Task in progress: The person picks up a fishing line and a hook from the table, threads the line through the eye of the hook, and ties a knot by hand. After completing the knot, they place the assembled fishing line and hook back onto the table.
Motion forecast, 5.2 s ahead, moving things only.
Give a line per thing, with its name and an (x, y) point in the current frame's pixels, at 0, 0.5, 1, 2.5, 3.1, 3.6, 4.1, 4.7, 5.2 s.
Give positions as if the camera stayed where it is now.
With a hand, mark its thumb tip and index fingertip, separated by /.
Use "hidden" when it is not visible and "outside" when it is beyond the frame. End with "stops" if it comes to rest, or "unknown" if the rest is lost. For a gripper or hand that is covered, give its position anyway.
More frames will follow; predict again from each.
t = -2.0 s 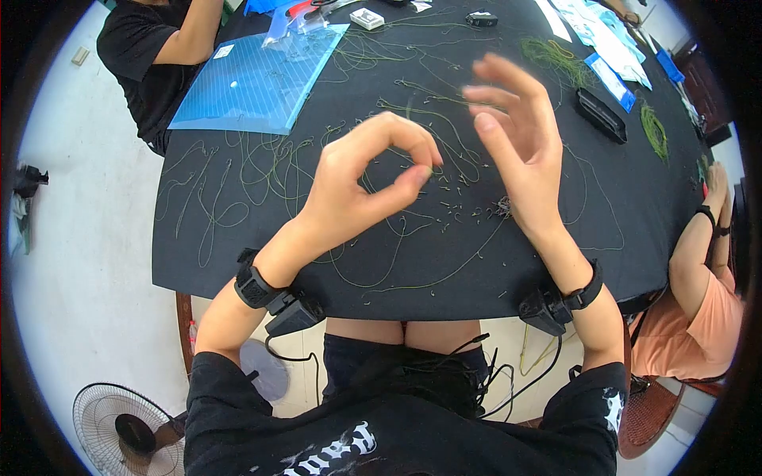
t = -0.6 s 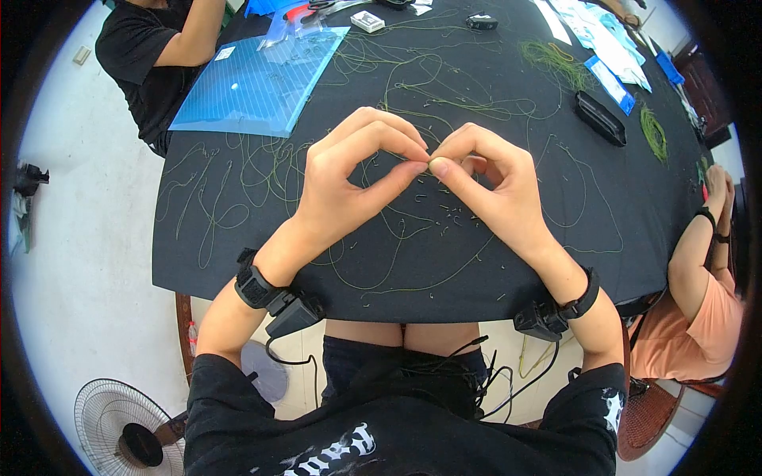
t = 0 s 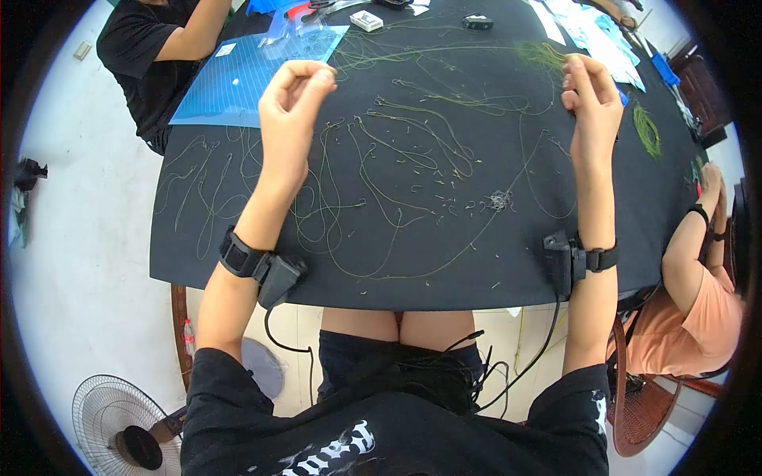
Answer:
green fishing line with tied hook: (450, 65) (454, 62) (436, 158) (428, 160) (432, 99) (294, 150) (309, 117) (368, 76) (452, 88)
left hand: (326, 73)/(330, 75) (321, 73)/(327, 73) (422, 187)/(428, 136) (421, 178)/(419, 168) (379, 111)/(377, 112) (133, 202)/(126, 199) (134, 148)/(134, 146) (242, 62)/(255, 57) (384, 174)/(403, 159)
right hand: (572, 62)/(565, 59) (588, 64)/(584, 59) (450, 174)/(441, 164) (430, 171)/(429, 130) (490, 91)/(469, 112) (517, 77)/(492, 90) (502, 84)/(481, 98) (500, 84)/(481, 98) (528, 73)/(507, 80)

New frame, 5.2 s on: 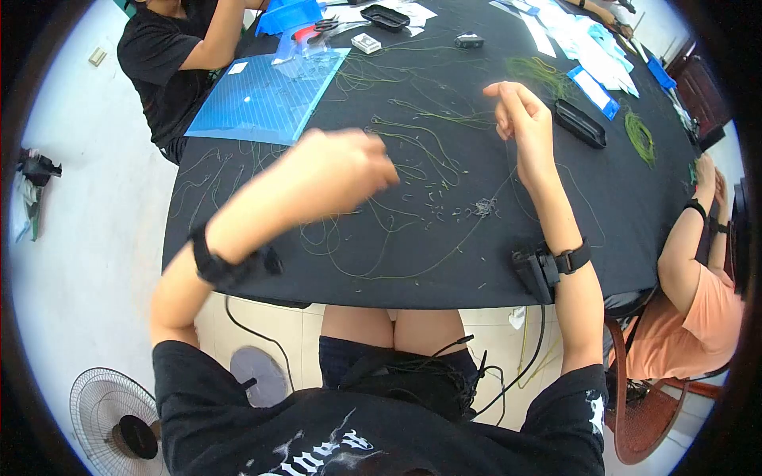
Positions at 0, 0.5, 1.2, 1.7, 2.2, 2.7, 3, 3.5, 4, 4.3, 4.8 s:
green fishing line with tied hook: (429, 101) (451, 111) (422, 107) stops
long green fishing line: (414, 275) (414, 275) (413, 274) (412, 274) (427, 281) (429, 281) (428, 281) (436, 286) (404, 269) (410, 268) (420, 266)
small metal fishing hook: hidden hidden hidden hidden hidden hidden hidden hidden (439, 216) (438, 195) (435, 158)
left hand: (373, 178)/(391, 165) (446, 230)/(464, 213) (416, 154)/(421, 149) (414, 152)/(419, 151) (432, 177)/(451, 161) (424, 150)/(453, 167) (429, 148)/(463, 178) (447, 191)/(465, 209) (411, 218)/(433, 215) (429, 194)/(430, 186) (431, 157)/(433, 157)
right hand: (502, 84)/(484, 92) (531, 80)/(513, 83) (537, 141)/(538, 132) (529, 139)/(532, 133) (448, 175)/(442, 156) (451, 169)/(447, 158) (454, 166)/(449, 155) (469, 116)/(466, 111) (476, 107)/(472, 104) (461, 135)/(462, 132) (442, 159)/(442, 151)

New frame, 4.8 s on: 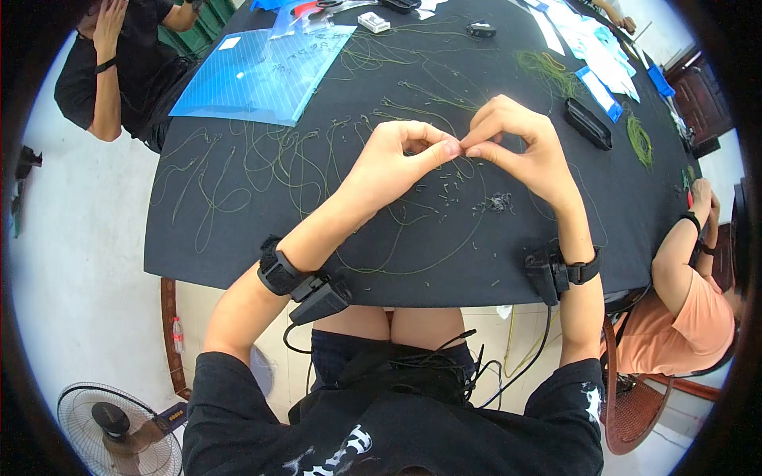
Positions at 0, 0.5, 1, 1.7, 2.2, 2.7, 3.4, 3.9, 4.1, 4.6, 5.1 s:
long green fishing line: (435, 264) (438, 261) (441, 262) (448, 266) (442, 256) (438, 247) (437, 235) (517, 133) (518, 127) (519, 165) (525, 176)
small metal fishing hook: (461, 150) (458, 139) (465, 139) (462, 135) (460, 132) (460, 135) (460, 135) (450, 122) (449, 120) (453, 123) (455, 126)
left hand: (460, 149)/(457, 149) (456, 136)/(459, 147) (448, 131)/(471, 147) (444, 129)/(461, 136) (457, 138)/(458, 135) (454, 139)/(450, 138) (450, 133)/(449, 132) (441, 124)/(439, 121) (440, 122)/(438, 119) (441, 126)/(443, 123) (438, 132)/(441, 131)
right hand: (471, 153)/(471, 144) (466, 144)/(468, 135) (472, 136)/(471, 128) (469, 134)/(470, 126) (466, 136)/(471, 128) (465, 139)/(469, 131) (444, 169)/(423, 165) (578, 87)/(563, 78) (566, 83)/(554, 65) (491, 108)/(482, 118) (494, 122)/(508, 139)

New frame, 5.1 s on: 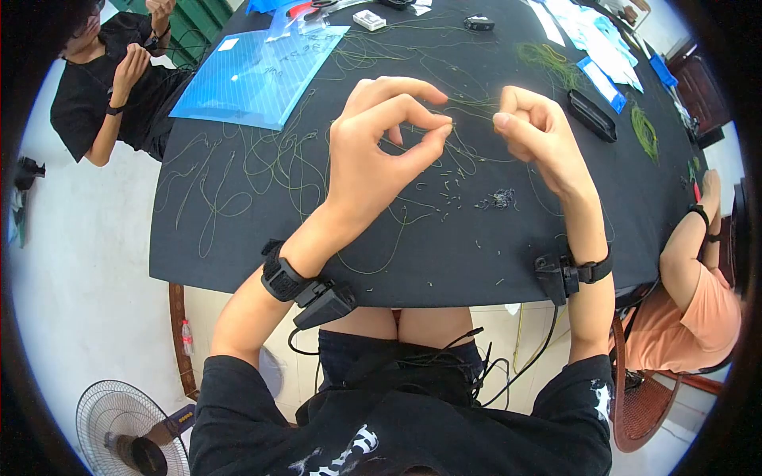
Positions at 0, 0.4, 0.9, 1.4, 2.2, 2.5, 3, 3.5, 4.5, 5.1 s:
long green fishing line: (529, 173) (528, 173) (527, 174) (529, 177) (528, 176) (454, 136) (445, 141) (440, 144) (468, 140) (464, 147)
right hand: (494, 117)/(510, 134) (496, 120)/(520, 134) (492, 127)/(518, 138) (492, 133)/(515, 141) (487, 118)/(504, 135) (458, 139)/(466, 150) (451, 159)/(462, 163) (440, 157)/(450, 162) (486, 136)/(491, 137) (477, 152)/(483, 154)

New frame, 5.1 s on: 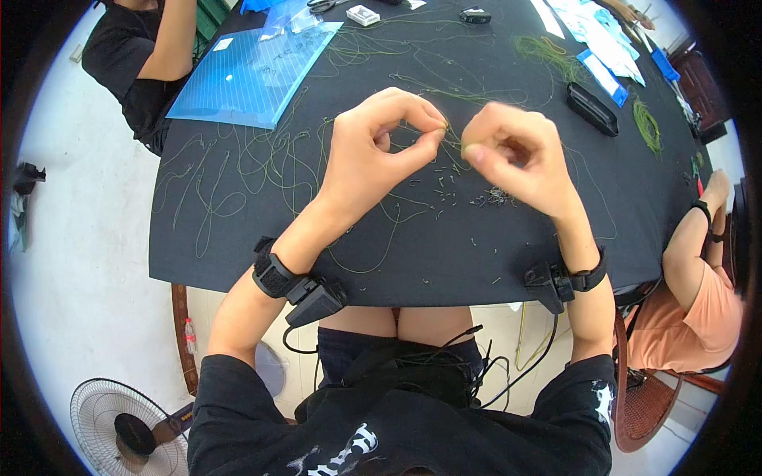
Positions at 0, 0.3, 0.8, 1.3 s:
long green fishing line: (457, 143) (467, 124) (430, 138) (443, 138)
small metal fishing hook: (448, 127) (463, 149) (440, 112) (446, 125)
left hand: (434, 136)/(434, 134) (444, 155)/(445, 156) (425, 121)/(426, 117) (431, 134)/(430, 133)
right hand: (470, 148)/(477, 149) (474, 108)/(478, 112) (428, 157)/(436, 164) (451, 147)/(450, 145)

